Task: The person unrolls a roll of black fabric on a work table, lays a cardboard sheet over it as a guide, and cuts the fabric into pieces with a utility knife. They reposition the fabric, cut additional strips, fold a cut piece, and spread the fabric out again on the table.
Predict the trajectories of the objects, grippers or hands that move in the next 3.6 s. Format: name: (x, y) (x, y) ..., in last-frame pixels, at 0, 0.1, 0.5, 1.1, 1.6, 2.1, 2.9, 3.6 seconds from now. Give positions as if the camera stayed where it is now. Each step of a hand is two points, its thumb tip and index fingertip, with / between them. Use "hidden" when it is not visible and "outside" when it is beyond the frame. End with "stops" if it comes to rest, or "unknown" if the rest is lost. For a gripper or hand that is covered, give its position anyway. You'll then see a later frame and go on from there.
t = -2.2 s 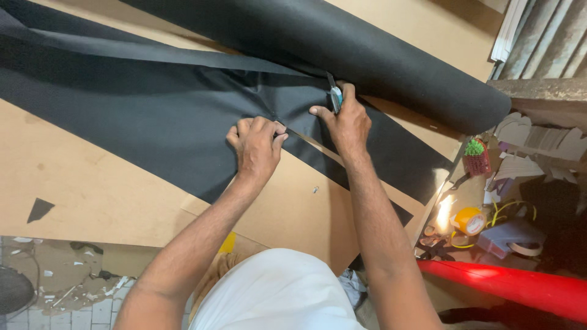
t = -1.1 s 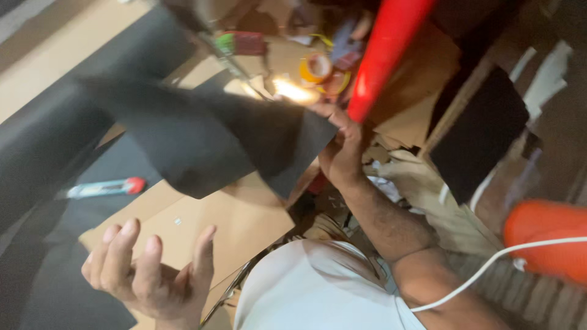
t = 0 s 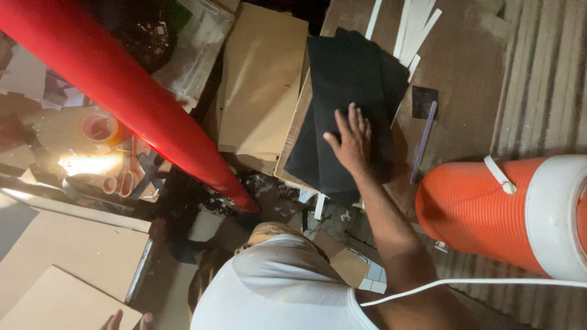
rectangular cardboard sheet: (64, 304) (64, 304) (64, 304) (64, 304) (67, 323) (69, 320) (31, 273) outside
partly unrolled black fabric roll: (14, 225) (14, 225) (14, 225) (14, 225) (14, 225) outside outside outside
cut black fabric piece: (349, 110) (350, 112) (349, 114) (279, 191) (279, 191) (279, 191) (279, 191) hidden
right hand: (331, 131)/(345, 109) (321, 142)/(331, 119) (314, 132)/(333, 113) (266, 124)/(280, 109) (110, 303)/(119, 278) (98, 301)/(112, 292) (102, 252)/(113, 239) outside

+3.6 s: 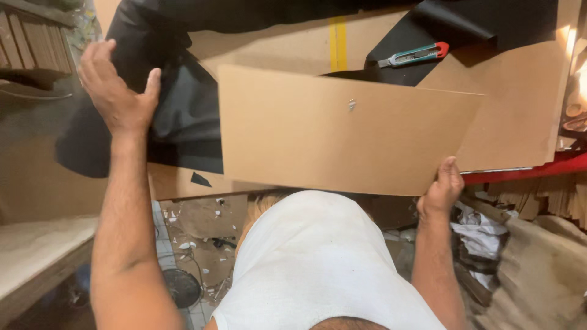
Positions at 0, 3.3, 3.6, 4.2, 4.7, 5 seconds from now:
rectangular cardboard sheet: (344, 131) (324, 82) (324, 82) (331, 95) (338, 96) (338, 97)
partly unrolled black fabric roll: (170, 101) (180, 68) (188, 85) stops
left hand: (152, 78)/(114, 47) (149, 80)/(103, 54) (240, 133)/(217, 107) (251, 151)/(239, 132) (259, 152)/(251, 135) (261, 153)/(253, 133)
right hand: (451, 158)/(437, 151) (489, 80)/(508, 76) (412, 130)/(425, 120) (423, 150)/(431, 140) (432, 154)/(440, 145) (434, 154)/(441, 145)

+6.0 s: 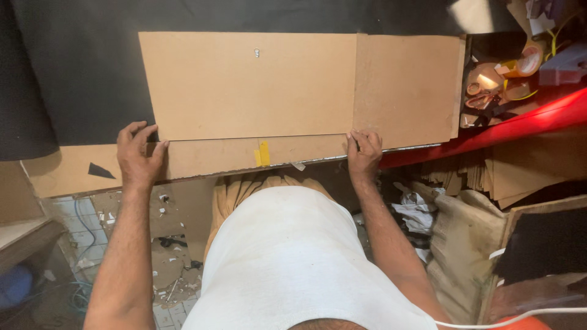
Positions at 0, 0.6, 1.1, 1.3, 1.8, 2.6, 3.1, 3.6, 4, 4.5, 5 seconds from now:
teal and red utility knife: hidden hidden hidden hidden hidden outside outside (236, 3) (168, 19) (173, 22) (208, 28)
left hand: (167, 143)/(155, 127) (162, 143)/(150, 126) (162, 145)/(150, 128) (165, 146)/(153, 129) (167, 148)/(155, 132) (181, 120)/(158, 112) (238, 90)/(185, 62) (222, 95)/(180, 65) (218, 99)/(183, 64) (218, 104)/(194, 78) (221, 98)/(184, 66)
right hand: (350, 136)/(352, 132) (346, 136)/(349, 132) (347, 136)/(350, 133) (349, 137)/(352, 134) (350, 138)/(354, 135) (398, 65)/(409, 50) outside (230, 8)/outside (165, 26)/(163, 19) (170, 29)/(166, 22) (213, 32)/(193, 27)

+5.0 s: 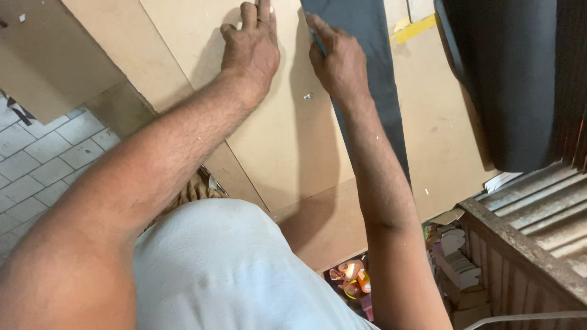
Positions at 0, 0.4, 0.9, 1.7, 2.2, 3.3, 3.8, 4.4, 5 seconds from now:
teal and red utility knife: (317, 40) (350, 158) (363, 205) (260, 209) hidden hidden hidden (94, 37) (288, 225)
left hand: (244, 69)/(263, 10) (252, 90)/(261, 10) (253, 97)/(257, 13) (244, 79)/(288, 48) (248, 59)/(282, 59) (250, 30)/(285, 60) unknown
right hand: (314, 44)/(311, 17) (347, 154)/(347, 132) (359, 205)/(361, 186) (255, 207)/(267, 197) (167, 27)/(180, 34) outside outside/(160, 9) (81, 38)/(125, 42) (271, 224)/(289, 240)

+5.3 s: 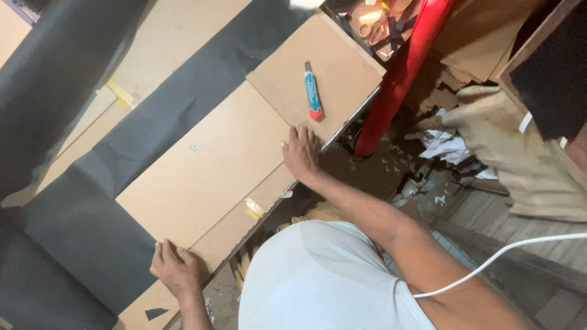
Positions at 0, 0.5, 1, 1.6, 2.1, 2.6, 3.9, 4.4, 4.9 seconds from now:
rectangular cardboard sheet: (209, 167) (218, 161) (214, 176) (215, 182) (515, 47) stops
cut black fabric piece: hidden hidden (224, 114) (177, 154) (282, 116) (344, 86) outside outside outside
left hand: (179, 250)/(165, 241) (170, 237)/(156, 243) (156, 229)/(139, 235) (126, 215)/(108, 207) (117, 206)/(95, 200) (227, 158)/(191, 132) (470, 114)/(470, 99) (389, 169)/(376, 166) (381, 181)/(370, 175)
right hand: (284, 142)/(291, 129) (288, 127)/(280, 132) (289, 139)/(287, 134) (289, 145)/(290, 132) (322, 137)/(324, 126) (415, 101)/(425, 99) outside (545, 73)/(573, 61) (551, 68)/(579, 46)

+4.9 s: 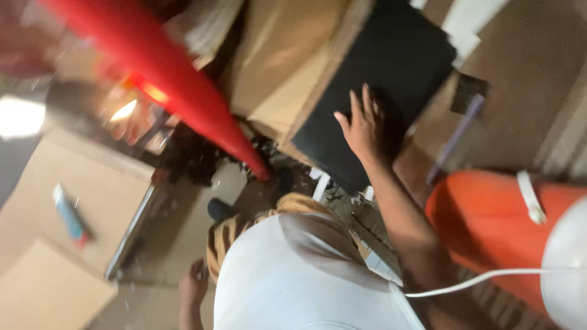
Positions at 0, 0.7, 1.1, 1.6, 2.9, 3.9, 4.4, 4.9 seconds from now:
rectangular cardboard sheet: (50, 293) outside outside outside (51, 195) stops
cut black fabric piece: (376, 92) (281, 168) (281, 168) hidden hidden hidden hidden hidden
left hand: (209, 262)/(203, 253) (70, 310)/(37, 322) (68, 315)/(30, 323) outside outside outside outside outside
right hand: (338, 115)/(356, 89) (172, 195)/(174, 185) (91, 275)/(108, 253) (42, 239)/(43, 227) outside outside outside outside

